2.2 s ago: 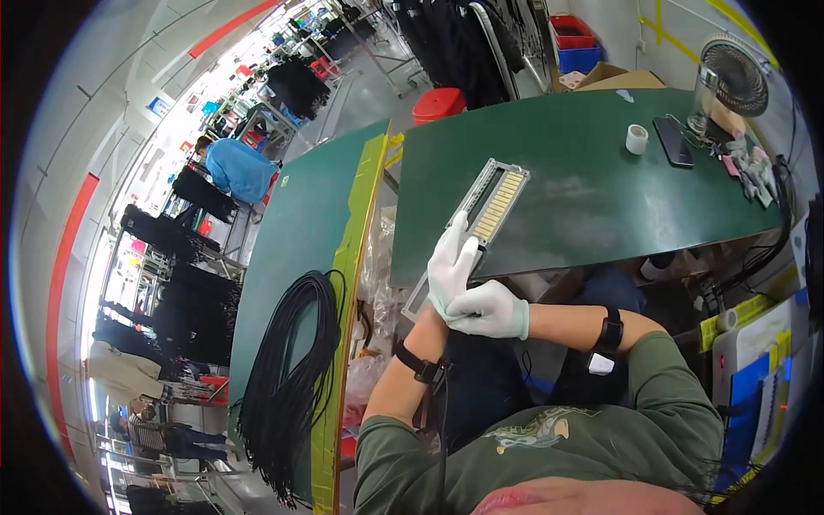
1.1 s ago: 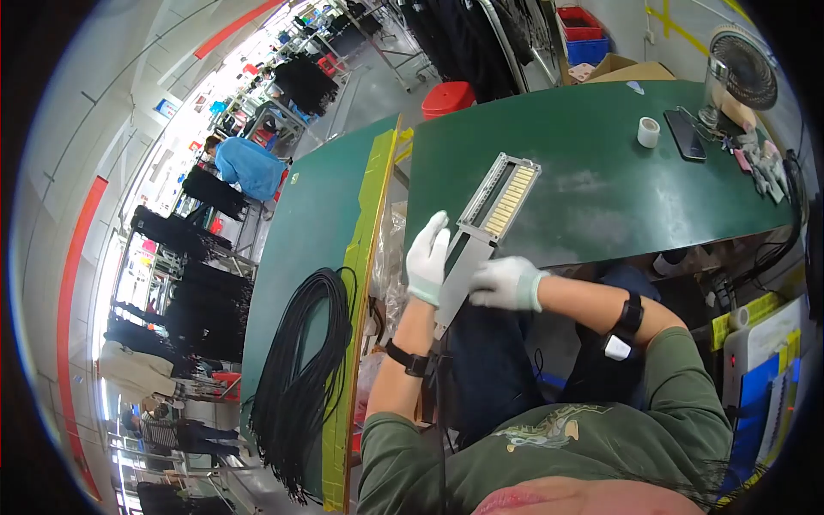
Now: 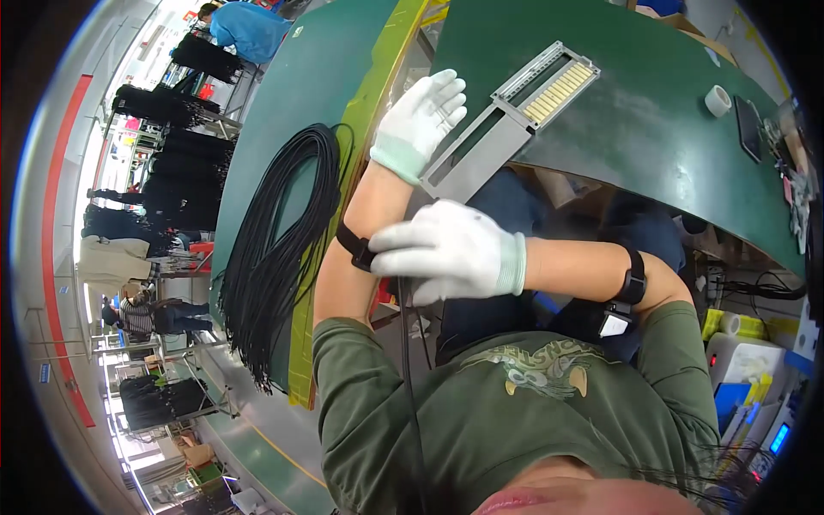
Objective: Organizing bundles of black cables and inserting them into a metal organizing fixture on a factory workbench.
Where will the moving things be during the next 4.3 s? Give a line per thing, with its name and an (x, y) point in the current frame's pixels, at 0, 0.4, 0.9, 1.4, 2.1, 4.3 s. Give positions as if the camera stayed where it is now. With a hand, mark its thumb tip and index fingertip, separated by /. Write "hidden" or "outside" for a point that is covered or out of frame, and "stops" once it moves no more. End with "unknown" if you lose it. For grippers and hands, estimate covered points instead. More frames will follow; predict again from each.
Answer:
metal slotted cable fixture: (511, 120) (511, 120) (511, 120) (508, 124) (517, 135) (516, 135)
left hand: (419, 84)/(444, 79) (293, 83)/(324, 58) (366, 133)/(383, 127) (466, 147)/(463, 122) (349, 153)/(326, 140) (313, 148)/(316, 152)
right hand: (421, 293)/(385, 268) (463, 300)/(434, 288) (527, 199)/(513, 180) (559, 133)/(575, 96) (558, 135)/(548, 91) unknown

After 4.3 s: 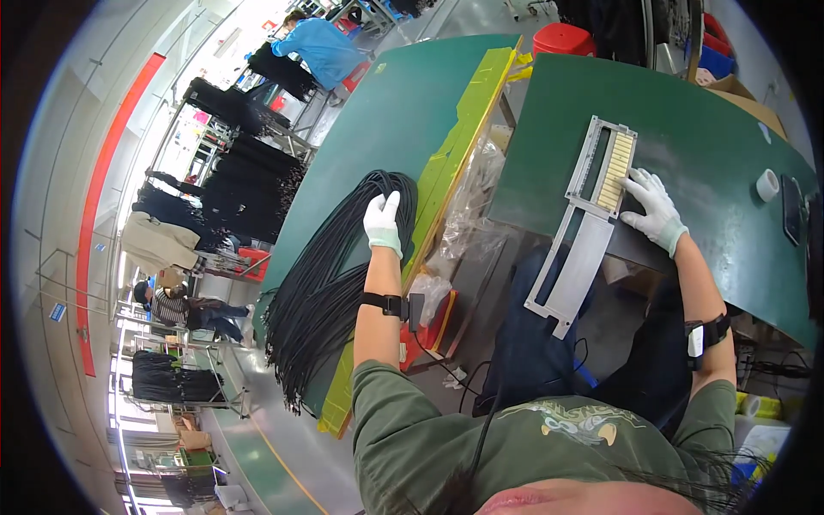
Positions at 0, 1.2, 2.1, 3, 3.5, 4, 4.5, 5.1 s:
small bundle of black cables: hidden hidden hidden hidden (343, 251) (331, 279) (340, 288) (357, 270)
left hand: (393, 192)/(395, 197) (391, 192)/(391, 195) (392, 192)/(383, 192) (391, 188)/(393, 198) (393, 190)/(393, 195) (392, 219)/(395, 229) (439, 275)/(432, 258) (356, 266)/(359, 250)

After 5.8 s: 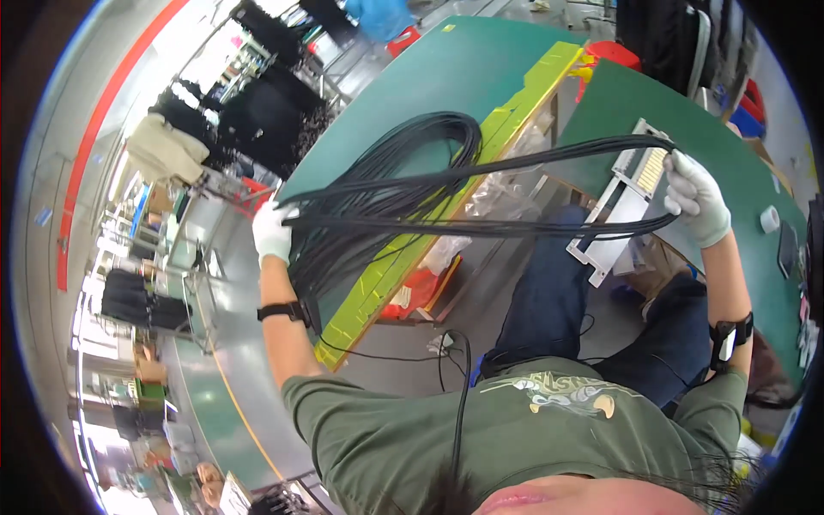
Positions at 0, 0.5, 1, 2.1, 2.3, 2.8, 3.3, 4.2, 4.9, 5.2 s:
small bundle of black cables: (476, 200) (653, 225) (727, 262) (722, 249) (727, 250) (726, 247) (725, 237) (726, 248) stops
left hand: (287, 217)/(291, 205) (417, 152)/(428, 142) (636, 185)/(651, 181) (614, 190)/(624, 162) (611, 200)/(621, 167) (614, 200)/(621, 168) (616, 198)/(623, 171) (603, 193)/(614, 170) stops
right hand: (683, 151)/(673, 163) (754, 238)/(753, 227) (796, 318)/(804, 325) (678, 213)/(668, 197) (686, 215)/(678, 198) (696, 219)/(688, 196) (698, 216)/(690, 193) (683, 216)/(676, 197) (679, 215)/(674, 198) unknown

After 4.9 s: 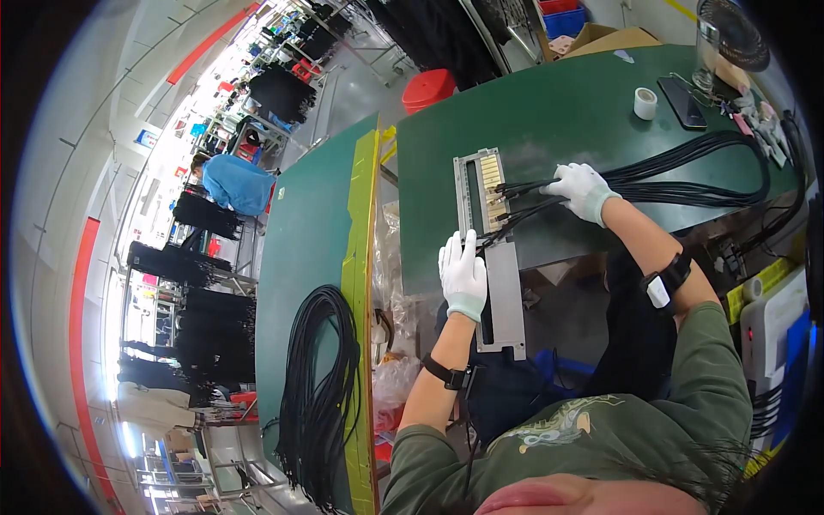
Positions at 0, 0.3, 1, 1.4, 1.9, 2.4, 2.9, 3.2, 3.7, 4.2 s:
small bundle of black cables: (631, 183) (629, 183) (626, 182) (622, 184) (629, 184) (620, 169) (606, 175) (615, 176) (627, 171) (628, 169)
left hand: (476, 259)/(469, 232) (479, 262)/(471, 234) (486, 264)/(469, 235) (477, 230)/(457, 209) (487, 221)/(469, 204) (492, 217)/(473, 206) (493, 216)/(475, 205) (487, 223)/(476, 209) (471, 231)/(472, 211) (471, 238)/(471, 217)

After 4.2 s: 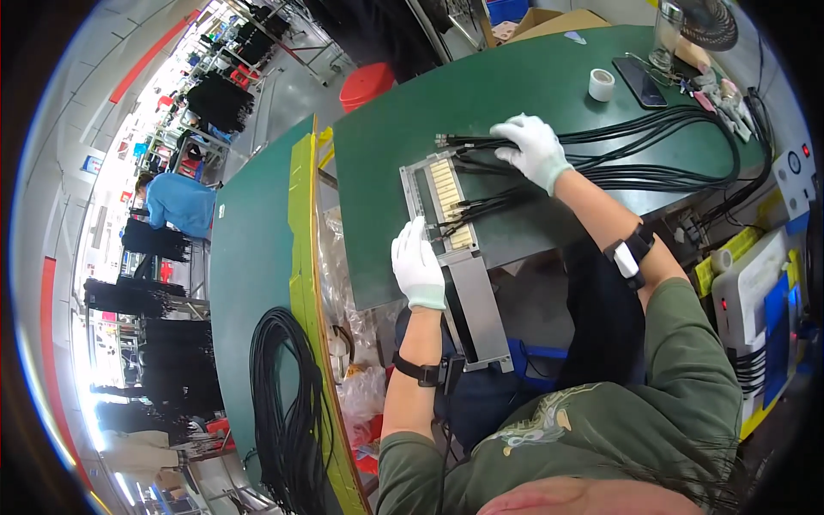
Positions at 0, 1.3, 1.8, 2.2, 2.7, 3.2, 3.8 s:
left hand: (425, 244)/(422, 221) (440, 243)/(438, 243) (426, 239)/(425, 242) (427, 239)/(424, 242) (426, 241)/(423, 238) (406, 237)/(408, 229) (410, 246)/(411, 236)
right hand: (497, 159)/(496, 140) (470, 240)/(468, 229) (485, 226)/(484, 218) (483, 230)/(482, 221) (486, 233)/(481, 225) (488, 224)/(484, 221) (443, 186)/(449, 179)

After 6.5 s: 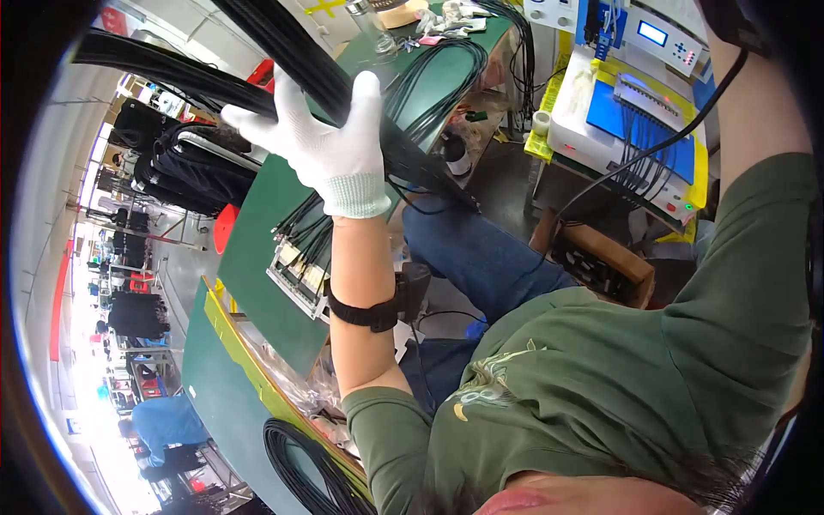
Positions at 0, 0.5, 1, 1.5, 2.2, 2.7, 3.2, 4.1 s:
thick bundle of black cables: (277, 77) (351, 89) (201, 172) (292, 166) (293, 183) (299, 176) (296, 168) (304, 189)
left hand: (372, 77)/(294, 62) (413, 143)/(410, 138) (181, 335)/(177, 321) (233, 263)/(229, 258) (263, 282)/(254, 268) (267, 289)/(255, 273) (266, 143)/(223, 129) (229, 266)/(227, 266)

